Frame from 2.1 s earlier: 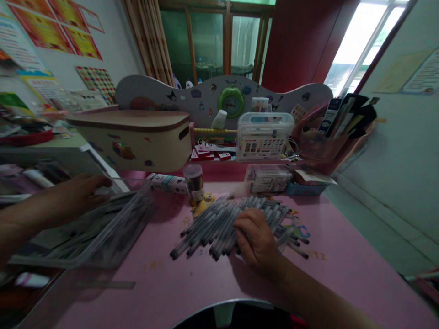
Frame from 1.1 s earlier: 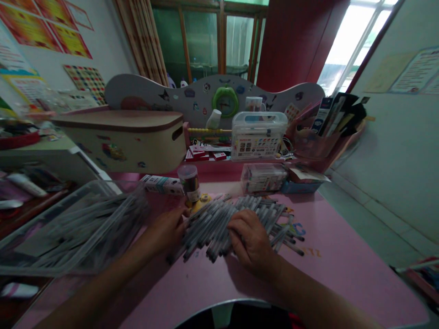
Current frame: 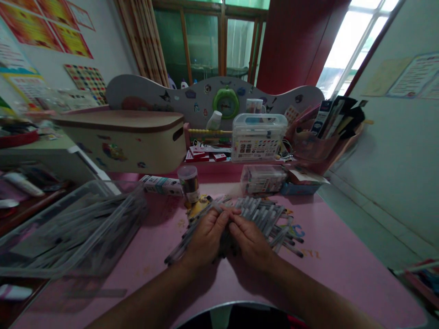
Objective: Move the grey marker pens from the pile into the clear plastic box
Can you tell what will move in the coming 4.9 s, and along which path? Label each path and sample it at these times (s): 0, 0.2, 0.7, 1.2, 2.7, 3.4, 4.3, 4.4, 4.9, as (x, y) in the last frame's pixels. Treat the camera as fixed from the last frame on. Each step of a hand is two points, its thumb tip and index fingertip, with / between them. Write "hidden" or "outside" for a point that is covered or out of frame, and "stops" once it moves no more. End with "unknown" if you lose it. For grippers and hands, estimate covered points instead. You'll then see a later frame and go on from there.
grey marker pen: (225, 211) (225, 212) (220, 211) (219, 211) (216, 214) (211, 208) (211, 209) (211, 208) (203, 205)
left hand: (230, 210)/(235, 216) (228, 211)/(233, 219) (223, 208)/(228, 222) (221, 208)/(225, 222) (229, 221)/(228, 210) (218, 204)/(220, 207) (219, 204)/(220, 209) (220, 204)/(220, 209) (210, 200)/(212, 204)
right hand: (227, 223)/(215, 213) (224, 225)/(212, 216) (224, 225)/(219, 234) (225, 227)/(211, 232) (241, 203)/(246, 220) (234, 211)/(239, 218) (237, 210)/(237, 218) (236, 208)/(236, 225) (240, 223)/(240, 216)

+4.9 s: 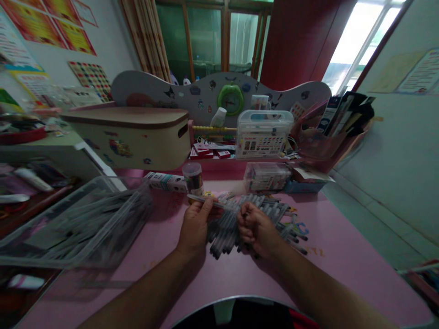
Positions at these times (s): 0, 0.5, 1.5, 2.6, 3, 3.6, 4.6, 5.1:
grey marker pen: (208, 202) (181, 195) (230, 240) hidden hidden hidden hidden hidden
thin black pen refill: hidden (220, 215) (230, 247) hidden hidden hidden hidden hidden
grey marker pen: hidden hidden hidden hidden hidden hidden (229, 205) (222, 211)
left hand: (214, 197)/(216, 201) (179, 184)/(183, 189) (230, 218)/(234, 215) unknown
right hand: (244, 220)/(245, 213) (235, 220)/(243, 224) (237, 223)/(228, 213) (240, 218)/(231, 212) (240, 217)/(231, 213) (238, 218)/(230, 214) (237, 214)/(229, 215) (230, 225)/(214, 210)

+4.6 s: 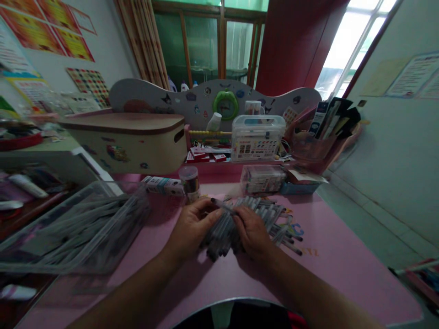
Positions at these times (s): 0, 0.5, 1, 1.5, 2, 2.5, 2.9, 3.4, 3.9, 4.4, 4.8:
grey marker pen: (225, 207) (218, 213) (215, 212) (214, 211) (206, 242) (203, 245) (208, 214) stops
left hand: (223, 213)/(225, 210) (223, 215)/(226, 215) (220, 211)/(223, 217) (221, 212)/(224, 216) (222, 215)/(221, 211) (224, 223)/(226, 223) (221, 213)/(223, 212) (215, 207)/(217, 210) (215, 207)/(216, 210) stops
right hand: (232, 216)/(225, 218) (225, 227)/(210, 212) (222, 229)/(208, 222) (220, 228)/(207, 224) (233, 209)/(236, 223) (232, 212)/(240, 228) (237, 206)/(244, 222) (235, 208)/(237, 223) (233, 210)/(236, 224) (231, 216)/(236, 220) (231, 212)/(235, 223)

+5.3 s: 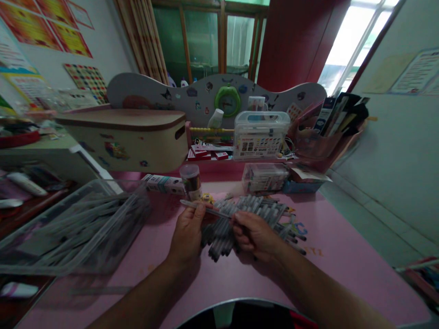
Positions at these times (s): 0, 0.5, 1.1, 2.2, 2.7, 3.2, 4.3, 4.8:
grey marker pen: (204, 209) (174, 197) (220, 237) hidden hidden hidden hidden hidden
thin black pen refill: hidden (230, 199) (222, 253) hidden hidden hidden hidden hidden
left hand: (205, 202)/(211, 209) (183, 191)/(185, 192) (223, 221)/(227, 223) unknown
right hand: (235, 216)/(234, 222) (232, 213)/(239, 218) (239, 222)/(232, 216) (238, 223)/(231, 217) (235, 225)/(228, 221) (236, 224)/(228, 220) (229, 227)/(222, 216) (228, 226)/(214, 215)

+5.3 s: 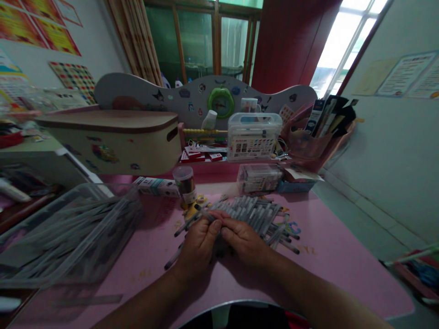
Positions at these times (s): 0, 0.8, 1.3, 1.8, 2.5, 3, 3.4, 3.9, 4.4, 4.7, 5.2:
grey marker pen: (211, 217) (208, 252) (204, 216) (204, 215) (203, 215) (203, 214) (204, 215) (185, 206) (188, 205) (147, 199) (205, 230)
thin black pen refill: hidden hidden hidden hidden hidden hidden hidden (217, 218) (217, 225) (217, 217) (212, 256)
left hand: (220, 218)/(222, 220) (228, 228)/(229, 224) (219, 215)/(221, 214) (215, 211)/(217, 213) (215, 211)/(217, 213) (213, 210)/(215, 212) (213, 210)/(216, 212) (189, 198)/(195, 203) (194, 197)/(198, 204) (153, 189)/(158, 188) (209, 211)/(211, 220)
right hand: (220, 230)/(204, 222) (231, 210)/(236, 223) (232, 207)/(235, 223) (231, 210)/(233, 227) (230, 213)/(231, 225) (228, 214)/(232, 225) (231, 211)/(231, 226) (225, 232)/(223, 236) (222, 225)/(221, 237) (226, 224)/(228, 231) (229, 234)/(224, 227)

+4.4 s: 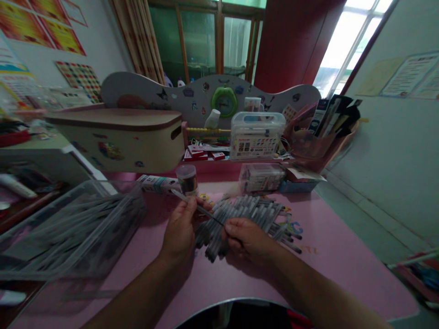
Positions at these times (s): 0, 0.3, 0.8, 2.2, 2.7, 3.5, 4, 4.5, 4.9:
grey marker pen: (191, 203) (151, 196) (207, 228) hidden hidden hidden hidden hidden hidden
thin black pen refill: (219, 223) (219, 215) (214, 254) hidden hidden hidden hidden hidden hidden
grey marker pen: hidden hidden hidden (193, 218) (193, 218) (193, 219) (194, 204) (217, 214) (214, 216)
left hand: (197, 195)/(200, 202) (156, 186)/(161, 185) (212, 210)/(213, 219) unknown
right hand: (225, 223)/(223, 235) (228, 222)/(230, 229) (231, 232)/(226, 225) (229, 228)/(221, 218) (228, 232)/(217, 226) (229, 232)/(218, 226) (230, 229)/(221, 214) (229, 225)/(219, 225) (222, 231)/(207, 220)

